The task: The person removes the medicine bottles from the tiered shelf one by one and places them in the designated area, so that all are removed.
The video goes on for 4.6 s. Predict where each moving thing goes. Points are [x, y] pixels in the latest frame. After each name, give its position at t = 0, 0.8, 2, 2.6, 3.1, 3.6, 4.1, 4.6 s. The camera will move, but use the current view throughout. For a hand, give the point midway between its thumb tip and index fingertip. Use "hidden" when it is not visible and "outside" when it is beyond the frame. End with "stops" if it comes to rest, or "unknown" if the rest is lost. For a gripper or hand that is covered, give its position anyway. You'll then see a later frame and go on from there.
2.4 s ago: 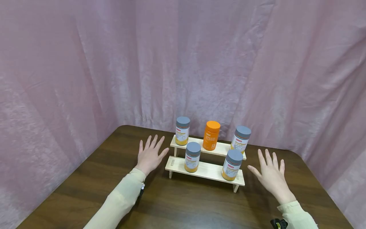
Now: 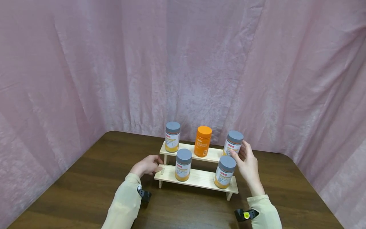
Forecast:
gray-capped medicine bottle with white and yellow label: [233, 144] [236, 144] [256, 145] [258, 149] [255, 151] [250, 157] [248, 161] [248, 166]
right hand: [233, 144] [237, 144] [258, 144] [259, 147] [256, 150] [250, 155] [247, 159] [246, 163]

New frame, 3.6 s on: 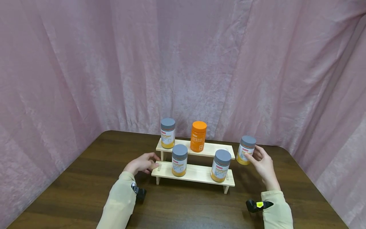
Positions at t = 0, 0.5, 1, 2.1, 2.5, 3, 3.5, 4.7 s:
gray-capped medicine bottle with white and yellow label: [246, 150] [244, 155] [244, 160] [246, 162] stops
right hand: [246, 148] [243, 153] [243, 156] [247, 160] [250, 157] [251, 150] [242, 144] [213, 135]

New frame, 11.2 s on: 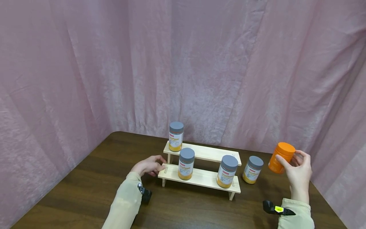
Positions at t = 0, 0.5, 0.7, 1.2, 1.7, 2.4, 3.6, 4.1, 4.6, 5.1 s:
orange medicine bottle: [281, 158] [280, 160] [279, 162] [276, 167] [275, 173] stops
right hand: [283, 152] [281, 155] [281, 156] [276, 161] [276, 167] [276, 168] [282, 159] [287, 153] [281, 149] [279, 148]

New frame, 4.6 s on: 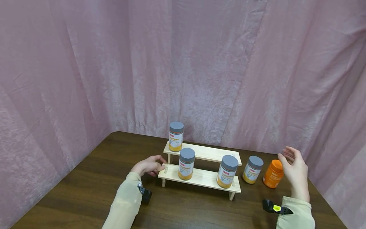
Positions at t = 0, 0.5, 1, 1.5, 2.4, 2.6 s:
right hand: [281, 149] [279, 148] [266, 144] [253, 140] [234, 136] [229, 132]

